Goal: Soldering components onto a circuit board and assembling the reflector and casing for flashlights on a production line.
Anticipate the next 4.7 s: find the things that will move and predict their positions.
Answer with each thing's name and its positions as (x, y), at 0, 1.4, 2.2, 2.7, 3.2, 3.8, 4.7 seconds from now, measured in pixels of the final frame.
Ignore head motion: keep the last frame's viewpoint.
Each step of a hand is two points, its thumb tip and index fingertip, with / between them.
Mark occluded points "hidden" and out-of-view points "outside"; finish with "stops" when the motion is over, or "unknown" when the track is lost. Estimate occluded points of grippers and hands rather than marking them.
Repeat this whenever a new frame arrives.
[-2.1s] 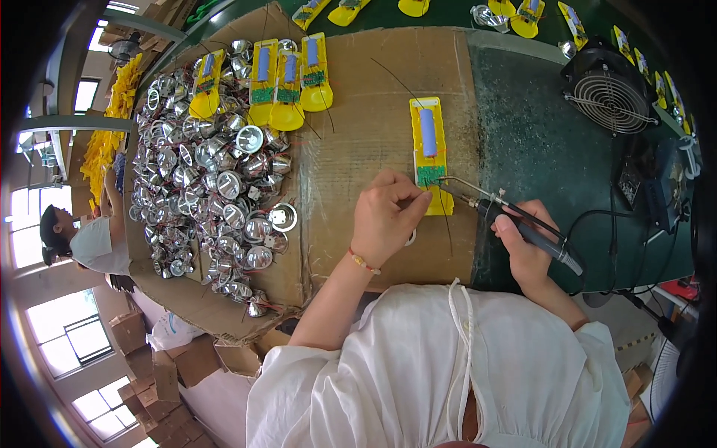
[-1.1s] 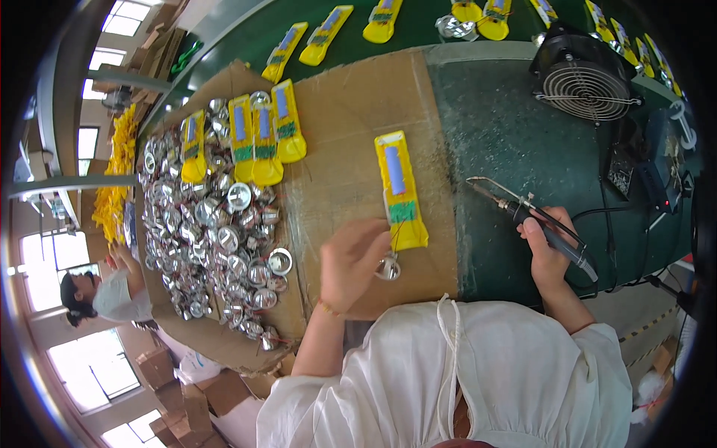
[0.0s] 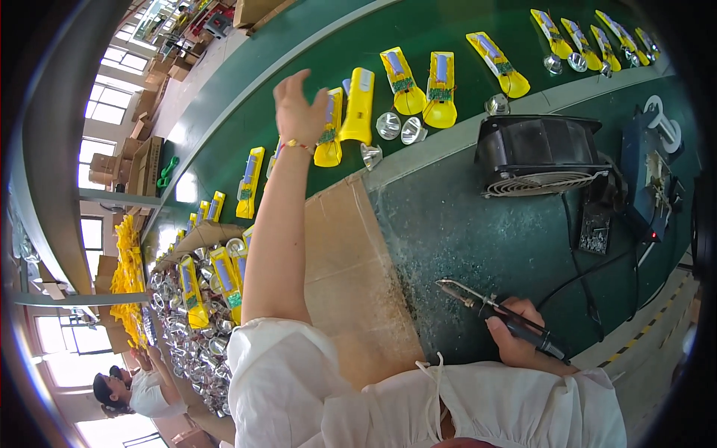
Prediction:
yellow flashlight casing with circuit board: (287, 155) (287, 155) (287, 155) (287, 155) (287, 155) (287, 155) (327, 147)
silver reflector cup: (371, 156) (375, 158) (340, 175) stops
lavender cylindrical battery: (346, 87) hidden (329, 84) (338, 91) (354, 94) (372, 84) (372, 84)
left hand: (328, 90)/(307, 71) (367, 75)/(351, 63) (333, 77)/(327, 59) (345, 67)/(349, 64) (359, 75)/(357, 75) (364, 67)/(354, 61) (340, 137)/(310, 112)

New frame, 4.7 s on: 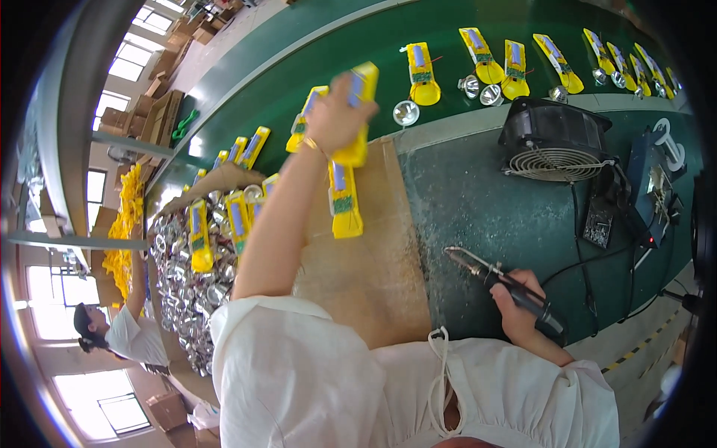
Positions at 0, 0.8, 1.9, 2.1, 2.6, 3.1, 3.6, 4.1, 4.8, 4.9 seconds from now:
soldering iron with solder feeder: (510, 289) (513, 272) (465, 339) (460, 337) (474, 334) (478, 337) (472, 339) (467, 343) (498, 322) (504, 314)
yellow flashlight casing with circuit board: (356, 114) (394, 290) stops
left hand: (374, 104)/(347, 79) (398, 288)/(364, 258) (386, 316)/(383, 317) (386, 316)/(382, 322) (384, 316)/(381, 321) (387, 324)/(380, 317) (389, 318)/(384, 315) (393, 316)/(388, 313) (387, 316)/(381, 316) (383, 318)/(377, 319)
right hand: (495, 285)/(504, 281) (507, 273)/(510, 266) (446, 337)/(458, 327) (441, 334)/(453, 326) (460, 333)/(469, 322) (462, 335)/(470, 325) (457, 337)/(465, 329) (448, 342)/(459, 333) (483, 318)/(491, 311) (492, 310)/(500, 304)

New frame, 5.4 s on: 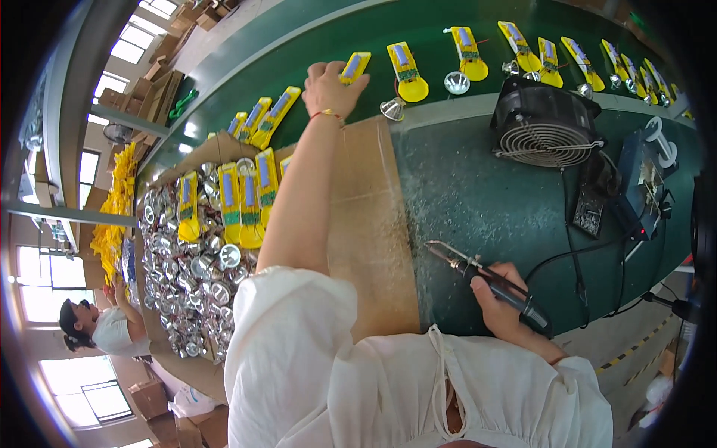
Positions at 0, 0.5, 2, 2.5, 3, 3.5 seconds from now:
soldering iron with solder feeder: (496, 284) (500, 269) (504, 276) (486, 305) (477, 310) (503, 293)
yellow flashlight casing with circuit board: (351, 74) (364, 213) (412, 233) stops
left hand: (366, 82)/(347, 67) (387, 243)/(373, 209) (380, 260)/(378, 260) (400, 274)/(397, 272) stops
right hand: (474, 279)/(483, 274) (487, 268)/(494, 262) (489, 269)/(495, 265) (467, 303)/(478, 296) (457, 304)/(470, 296) (486, 288)/(498, 279)

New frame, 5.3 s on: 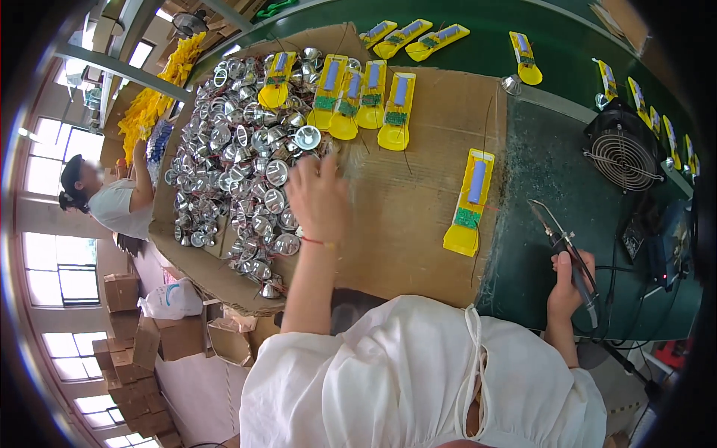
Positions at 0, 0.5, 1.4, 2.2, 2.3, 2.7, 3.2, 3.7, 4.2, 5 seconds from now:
soldering iron with solder feeder: (569, 255) (531, 279) (531, 279) (530, 276) (534, 274) (533, 270) (528, 271) (541, 271) (561, 253) (562, 249)
yellow flashlight casing with circuit board: (470, 202) (470, 202) (470, 202) (470, 202) (470, 202) (470, 202) (470, 202) (470, 202) (494, 166) (525, 40)
yellow flashlight casing with circuit board: (437, 41) (437, 41) (437, 41) (437, 41) (437, 41) (437, 41) (437, 41) (437, 41) (437, 41) (472, 129)
silver reflector cup: hidden (437, 259) (436, 264) (441, 270) (444, 267) (446, 264) (446, 265) (444, 265) (473, 227) (517, 63)
left hand: (361, 185)/(353, 178) (444, 234)/(439, 235) (454, 229)/(445, 232) (451, 237)/(444, 241) (452, 237)/(444, 242) (452, 235)/(443, 242) (451, 235)/(443, 244) (450, 234)/(441, 244) (465, 195)/(455, 199) (468, 187)/(457, 192)
right hand: (563, 251)/(567, 248) (517, 276)/(529, 271) (520, 271)/(529, 267) (514, 264)/(522, 260) (512, 261)/(521, 257) (516, 256)/(521, 255) (511, 259)/(518, 257) (528, 260)/(536, 256) (553, 245)/(557, 243) (557, 245)/(558, 242)

